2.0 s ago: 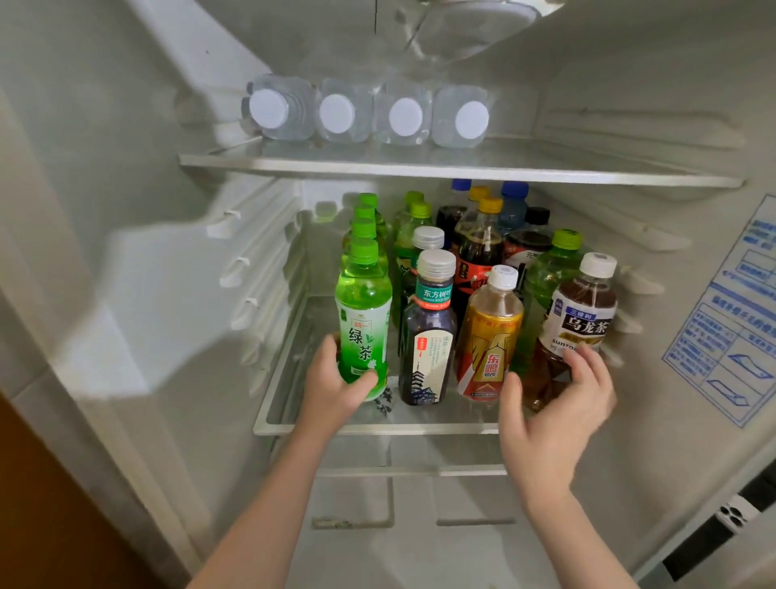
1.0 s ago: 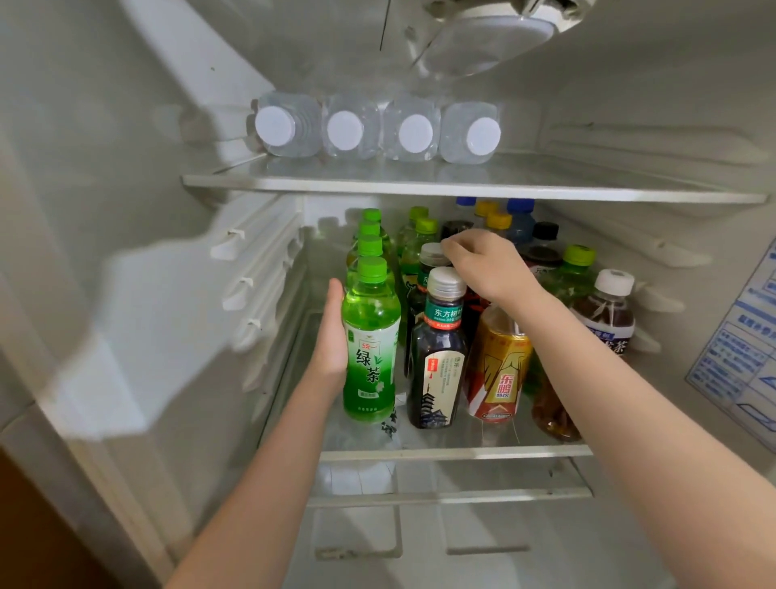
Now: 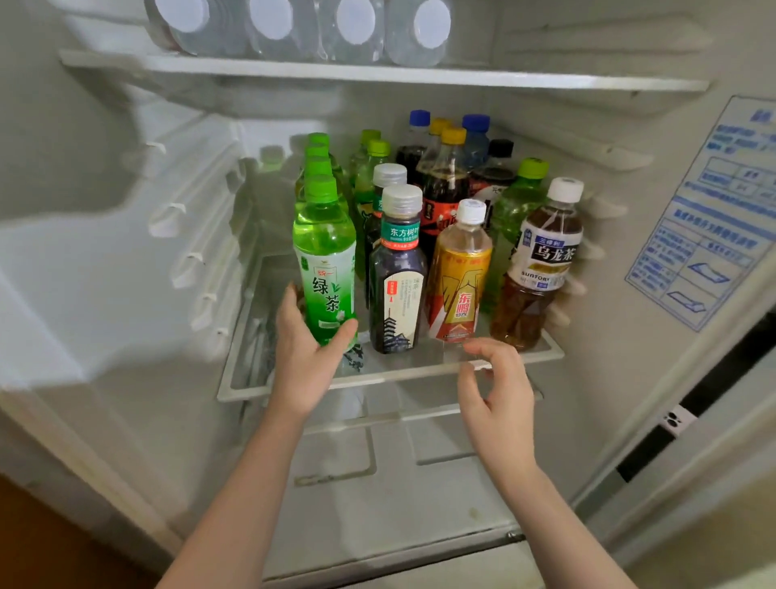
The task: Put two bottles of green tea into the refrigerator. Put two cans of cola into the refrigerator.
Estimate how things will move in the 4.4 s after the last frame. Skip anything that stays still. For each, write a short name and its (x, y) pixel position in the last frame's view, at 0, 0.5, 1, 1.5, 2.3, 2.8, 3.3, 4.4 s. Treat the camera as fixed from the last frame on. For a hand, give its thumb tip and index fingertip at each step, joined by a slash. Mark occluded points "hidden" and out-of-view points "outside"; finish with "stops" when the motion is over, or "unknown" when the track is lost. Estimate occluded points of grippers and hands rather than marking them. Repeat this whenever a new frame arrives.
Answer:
left hand: (352, 321)/(305, 283) (439, 423)/(436, 392) outside unknown
right hand: (467, 368)/(463, 348) (504, 425)/(498, 404) outside unknown

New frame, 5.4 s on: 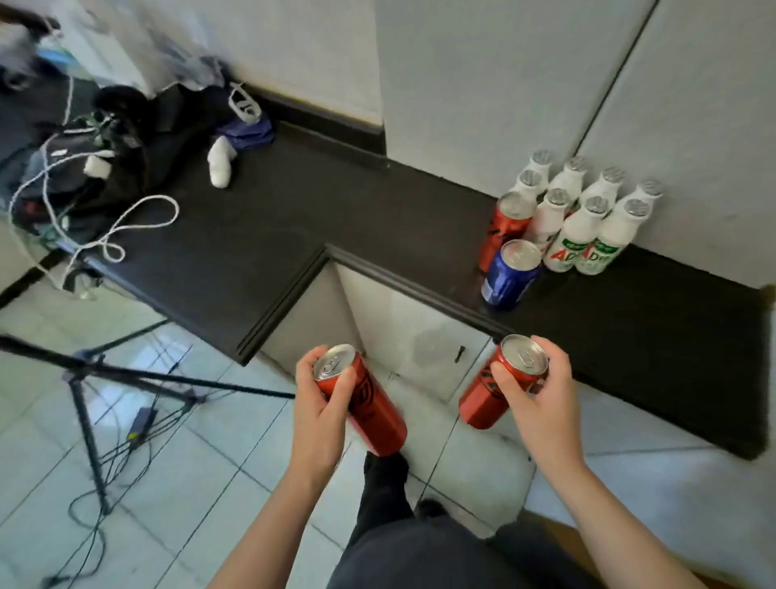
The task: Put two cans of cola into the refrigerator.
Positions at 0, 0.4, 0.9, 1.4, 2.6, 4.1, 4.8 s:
red cola can: (361, 401) outside outside hidden hidden hidden hidden
red cola can: (501, 383) (324, 516) outside outside hidden hidden hidden
left hand: (351, 370)/(335, 350) outside outside unknown
right hand: (492, 370)/(521, 336) (295, 521)/(309, 468) outside outside unknown

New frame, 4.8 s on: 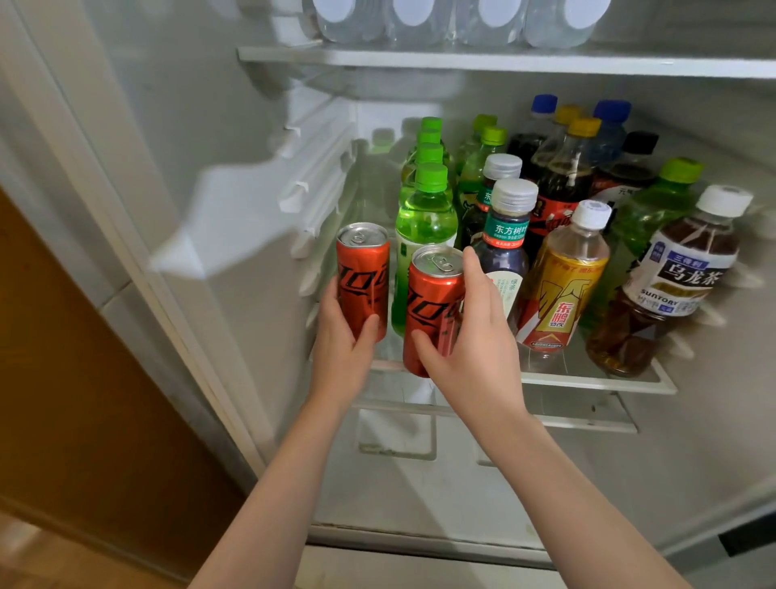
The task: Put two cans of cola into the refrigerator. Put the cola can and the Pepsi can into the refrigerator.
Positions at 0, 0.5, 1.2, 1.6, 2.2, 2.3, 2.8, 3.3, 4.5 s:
left hand: (374, 319)/(341, 270) (367, 404)/(358, 370) outside outside unknown
right hand: (420, 329)/(468, 247) (455, 375)/(496, 324) outside unknown

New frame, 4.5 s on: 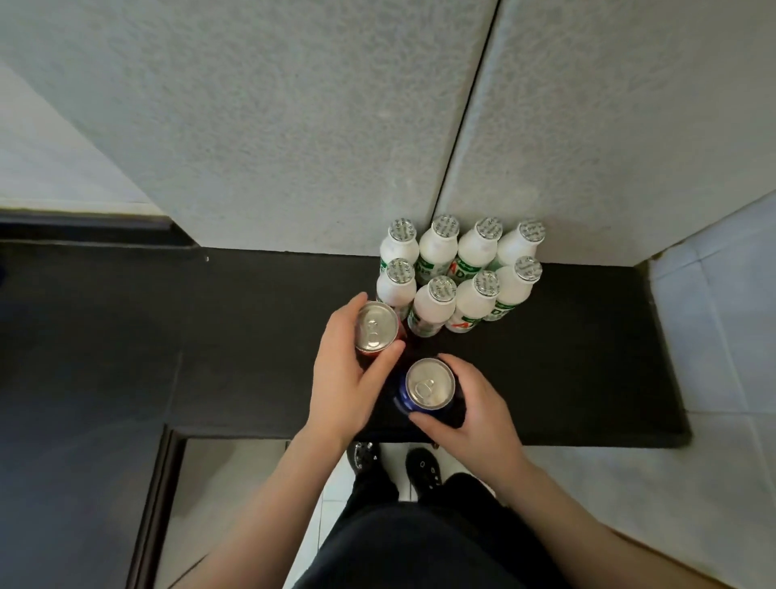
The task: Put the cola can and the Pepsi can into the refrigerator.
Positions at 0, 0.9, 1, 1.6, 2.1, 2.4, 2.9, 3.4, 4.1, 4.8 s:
red cola can: (378, 334) outside outside outside outside hidden hidden hidden hidden hidden
blue Pepsi can: (427, 389) outside outside outside hidden hidden hidden hidden hidden hidden
left hand: (399, 341)/(367, 291) outside outside unknown
right hand: (408, 414)/(431, 354) outside outside outside unknown

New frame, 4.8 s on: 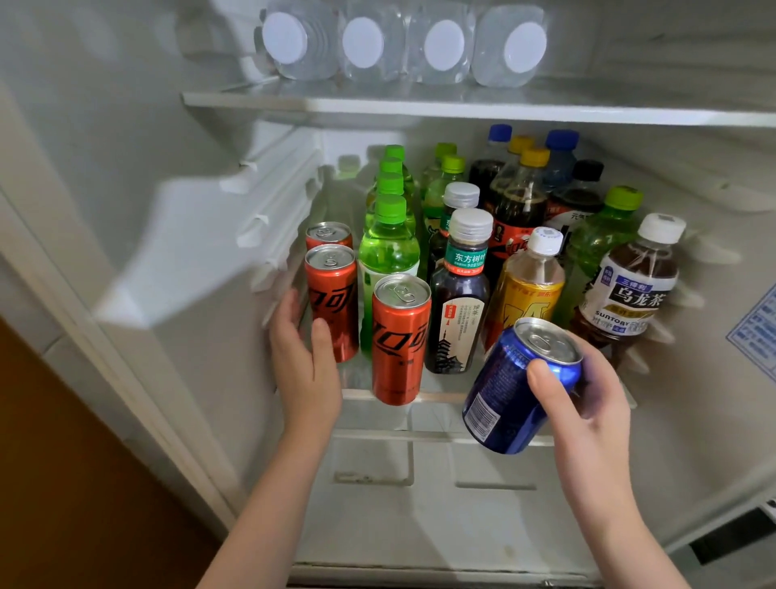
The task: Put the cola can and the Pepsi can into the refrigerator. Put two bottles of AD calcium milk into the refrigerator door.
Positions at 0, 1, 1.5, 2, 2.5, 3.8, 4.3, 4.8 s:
blue Pepsi can: (521, 386) (301, 354) (314, 339) (315, 345) hidden hidden hidden hidden
left hand: (316, 318)/(295, 288) (342, 384)/(273, 320) (352, 359)/(277, 318) (333, 410)/(302, 377) outside unknown
right hand: (528, 366)/(534, 329) (472, 396)/(454, 390) (536, 447)/(514, 433) (545, 495)/(524, 477) outside unknown

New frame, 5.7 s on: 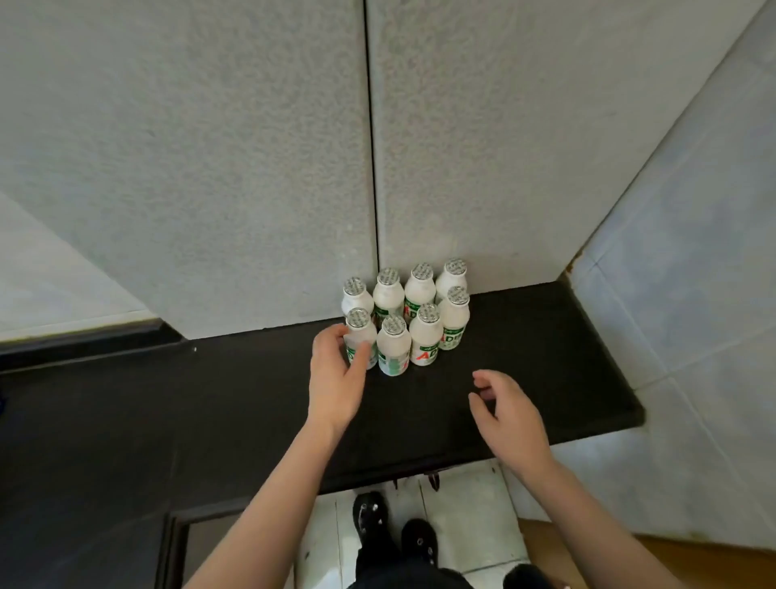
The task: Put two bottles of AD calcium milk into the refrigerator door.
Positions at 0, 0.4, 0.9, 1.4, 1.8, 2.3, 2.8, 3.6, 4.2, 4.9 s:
white AD calcium milk bottle: (360, 339) (362, 338) (354, 354) (320, 445) outside outside hidden hidden hidden hidden
white AD calcium milk bottle: (424, 336) (423, 335) (427, 342) (435, 384) (363, 512) outside outside hidden hidden hidden
left hand: (362, 342)/(351, 325) (369, 331)/(360, 306) (350, 340)/(344, 314) (283, 399)/(282, 380) outside outside unknown
right hand: (469, 393)/(473, 366) (426, 331)/(429, 295) (420, 339)/(428, 309) (429, 363)/(436, 346) (331, 497)/(330, 486) outside unknown

